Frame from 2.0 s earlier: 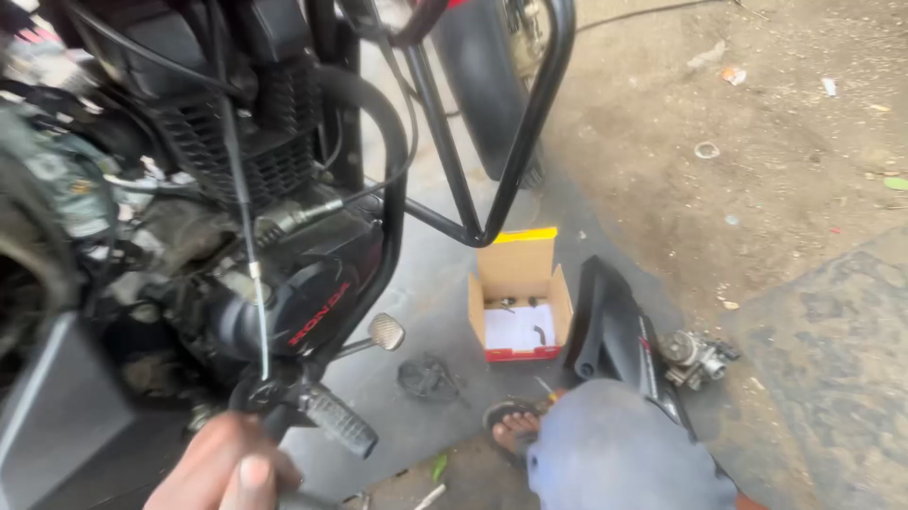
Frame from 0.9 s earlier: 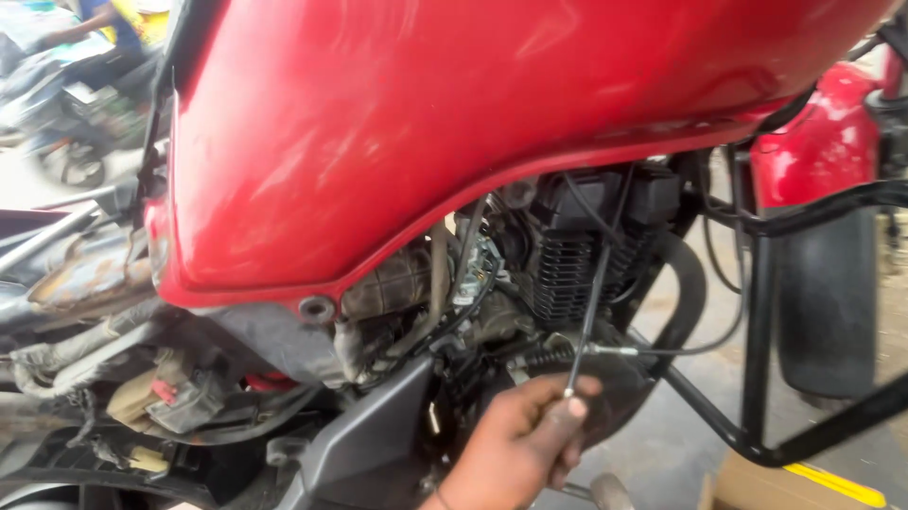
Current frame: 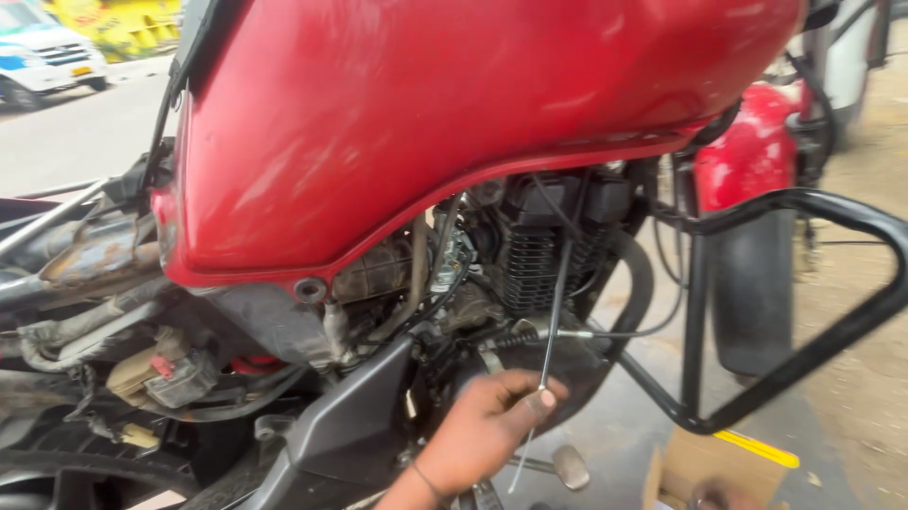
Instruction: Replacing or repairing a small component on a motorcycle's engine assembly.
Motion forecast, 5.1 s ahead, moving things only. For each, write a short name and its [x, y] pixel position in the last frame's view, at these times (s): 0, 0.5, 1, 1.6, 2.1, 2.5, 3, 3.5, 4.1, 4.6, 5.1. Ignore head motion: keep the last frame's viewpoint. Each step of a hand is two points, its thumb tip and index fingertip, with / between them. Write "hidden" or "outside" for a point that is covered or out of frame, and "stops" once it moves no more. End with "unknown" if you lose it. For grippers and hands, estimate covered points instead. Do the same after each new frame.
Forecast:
black choke cable with bare wire end: [552, 340] [541, 319] [542, 328] [552, 329] [543, 323] [548, 332] [561, 336] [568, 339] [548, 320] [567, 333] [573, 306]
silver cap nut with black rubber boot: hidden [607, 442] [614, 431] [611, 430] [581, 450] [589, 463] [576, 451] [574, 415] [570, 378] [575, 386] [579, 394]
left hand: [551, 403]/[561, 396] [560, 359]/[564, 355] [558, 366]/[564, 360] [569, 371]/[573, 364] [567, 370]/[566, 358] [575, 416]/[566, 363] [582, 414]/[566, 381] [589, 410]/[567, 394] [560, 376]/[552, 355] [571, 385]/[573, 360] [579, 344]/[586, 339]

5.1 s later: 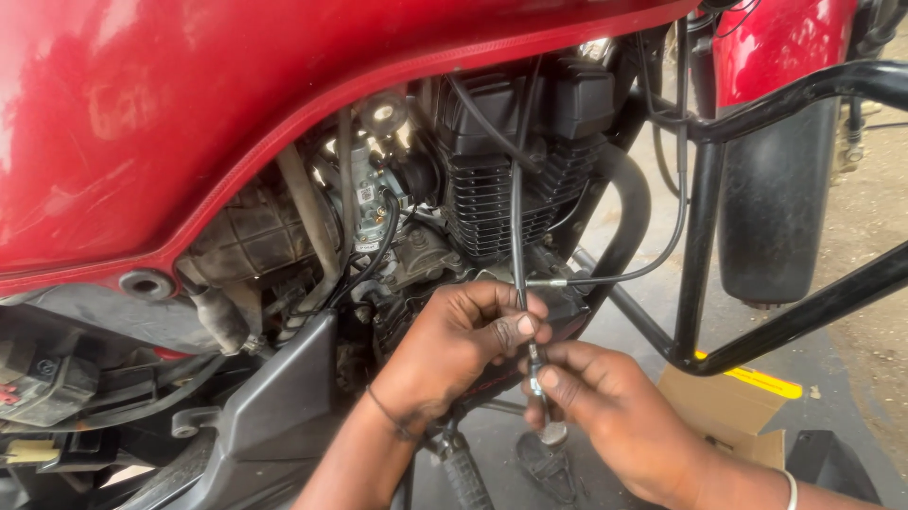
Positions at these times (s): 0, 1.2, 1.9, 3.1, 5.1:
black choke cable with bare wire end: [519, 276] [467, 258] [467, 264] [508, 268] hidden
silver cap nut with black rubber boot: [536, 380] [537, 354] [527, 367] [548, 356] hidden
left hand: [532, 323]/[543, 315] [510, 320]/[511, 306] [506, 329]/[508, 320] [534, 331]/[532, 331] unknown
right hand: [544, 375]/[520, 379] [522, 350]/[547, 337] [531, 354]/[507, 347] [559, 373]/[530, 359] outside

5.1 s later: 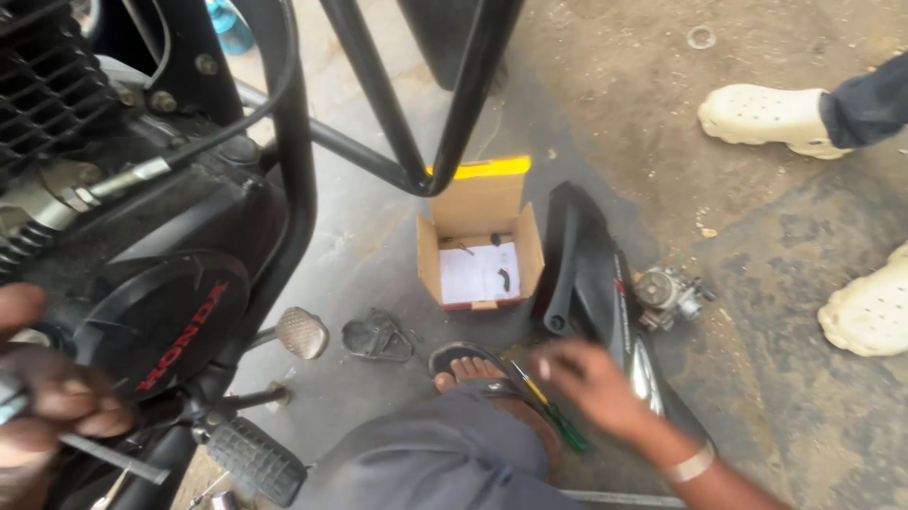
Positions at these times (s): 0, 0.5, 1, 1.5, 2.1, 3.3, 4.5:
black choke cable with bare wire end: hidden outside [69, 230] [64, 197] outside outside [68, 253]
silver cap nut with black rubber boot: hidden [104, 398] [149, 309] [141, 269] outside [5, 411] [128, 343]
small coil spring: hidden hidden hidden [646, 217] [397, 321] [321, 364] [240, 364]
right hand: [539, 368]/[532, 364] [473, 264]/[471, 255] [495, 285]/[491, 279] [679, 234]/[659, 215] [434, 331]/[397, 302] [356, 380]/[324, 350] [274, 376]/[263, 356]

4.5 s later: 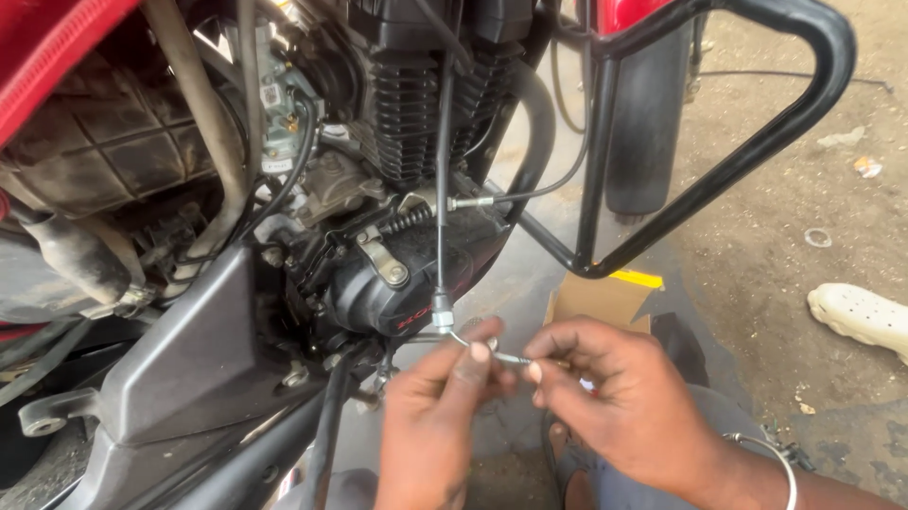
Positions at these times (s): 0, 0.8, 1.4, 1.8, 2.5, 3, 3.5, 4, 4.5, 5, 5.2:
black choke cable with bare wire end: [441, 248] [453, 253] [453, 250] [461, 244] [458, 239] [446, 239] [443, 234] [441, 229] [452, 251] [460, 255] [463, 251]
silver cap nut with black rubber boot: [443, 316] [456, 320] [458, 318] [464, 311] [463, 308] [450, 313] [449, 311] [445, 306] [461, 322] [467, 319] [472, 314]
small coil spring: [511, 358] [529, 357] [535, 364] [551, 375] [558, 366] [555, 359] [553, 364] [559, 343] hidden hidden hidden
small brass plunger: hidden hidden [557, 371] [579, 380] [578, 373] [576, 370] [573, 372] hidden hidden hidden hidden
left hand: [477, 351]/[495, 326] [509, 357]/[512, 350] [508, 356]/[507, 364] [520, 372]/[526, 363] [542, 367]/[541, 351] [537, 360]/[531, 338] [533, 357]/[525, 334] [527, 342]/[521, 324] [531, 351]/[535, 344] [463, 324]/[511, 346] [478, 324]/[504, 346]
right hand: [537, 376]/[528, 359] [555, 362]/[530, 352] [570, 376]/[544, 358] [576, 396]/[574, 369] [570, 389]/[570, 361] [579, 388]/[577, 359] [576, 390]/[579, 370] [625, 372]/[614, 354] [553, 370]/[544, 343] [545, 365]/[536, 357] [548, 358]/[536, 354]

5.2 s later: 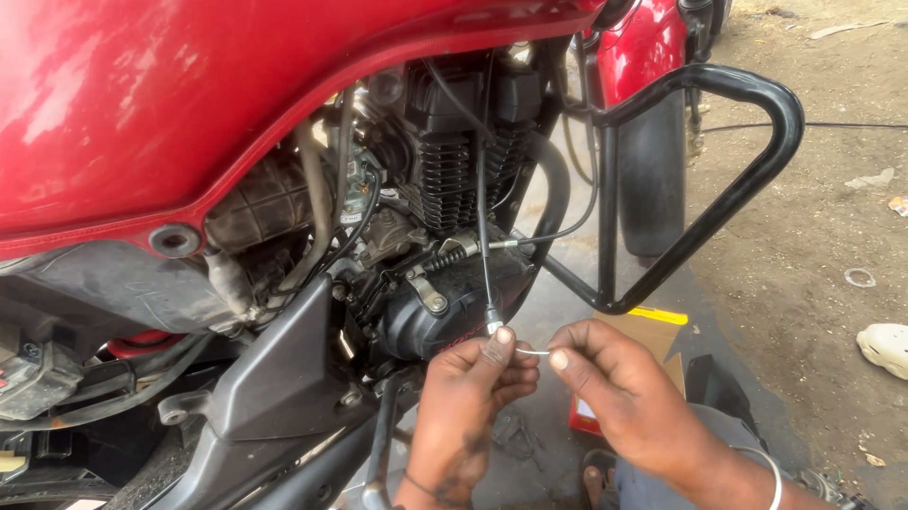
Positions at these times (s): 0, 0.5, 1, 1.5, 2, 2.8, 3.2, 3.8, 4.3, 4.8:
black choke cable with bare wire end: [487, 273] [507, 258] [527, 229] [535, 220] [529, 243] [560, 327] [507, 267] [522, 284] [498, 253] [501, 247]
silver cap nut with black rubber boot: [495, 324] [531, 314] [567, 288] [590, 277] [575, 283] [530, 297] [534, 315] [550, 337] [528, 314] [534, 306]
small brass plunger: hidden hidden hidden hidden hidden hidden hidden hidden [697, 352] [650, 354]
left hand: [499, 332]/[523, 352] [547, 336]/[527, 284] [566, 308]/[558, 258] [587, 297]/[576, 242] [590, 300]/[557, 250] [549, 316]/[540, 274] [535, 339]/[532, 288] [570, 355]/[573, 306] [560, 334]/[543, 283] [566, 326]/[544, 270]
right hand: [558, 358]/[549, 358] [568, 362]/[562, 349] [584, 329]/[587, 295] [612, 308]/[617, 284] [607, 320]/[616, 301] [654, 383]/[627, 363] [608, 509]/[599, 505] outside [708, 366]/[693, 342] [668, 378]/[659, 351]

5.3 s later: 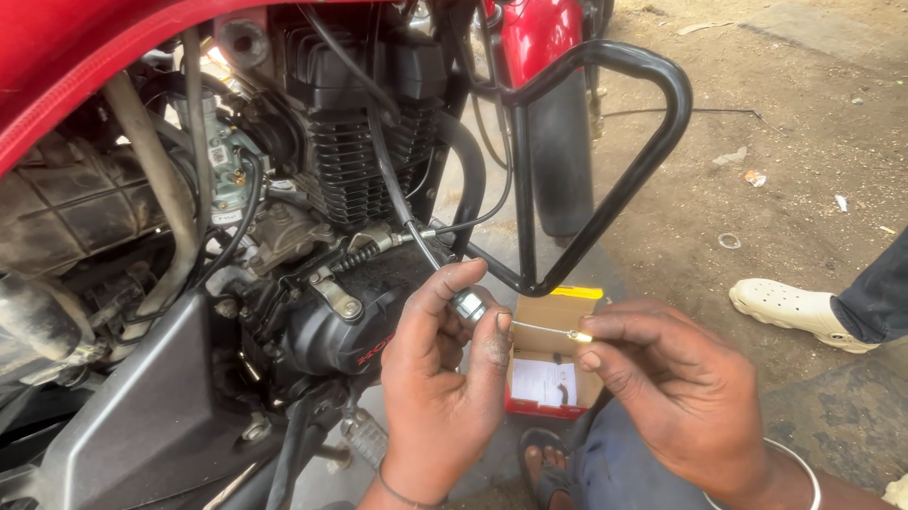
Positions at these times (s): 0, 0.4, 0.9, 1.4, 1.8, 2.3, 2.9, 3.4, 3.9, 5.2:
black choke cable with bare wire end: [426, 251] [425, 248] [428, 260] [433, 248] [431, 251] [449, 245] [445, 247] [431, 260] [426, 247] [427, 253]
silver cap nut with black rubber boot: [470, 306] [470, 305] [472, 315] [487, 306] [481, 310] [501, 305] [494, 313] [476, 320] [466, 307] [461, 322]
small brass plunger: [582, 336] [580, 330] [586, 331] [587, 324] [591, 337] [604, 342] [617, 345] [605, 343] [578, 335] [575, 376]
left hand: [500, 318]/[472, 264] [508, 321]/[478, 266] [507, 331]/[475, 285] [522, 319]/[490, 277] [517, 319]/[490, 284] [532, 320]/[513, 283] [523, 326]/[504, 295] [505, 326]/[481, 302] [546, 352]/[549, 332] [549, 399]/[538, 373]
right hand: [593, 357]/[588, 327] [592, 349]/[592, 322] [597, 346]/[603, 323] [592, 330]/[584, 313] [620, 325]/[586, 332] [630, 324]/[595, 335] [624, 361]/[615, 341] [621, 350]/[595, 336] [605, 336]/[574, 333] [582, 386]/[587, 366]

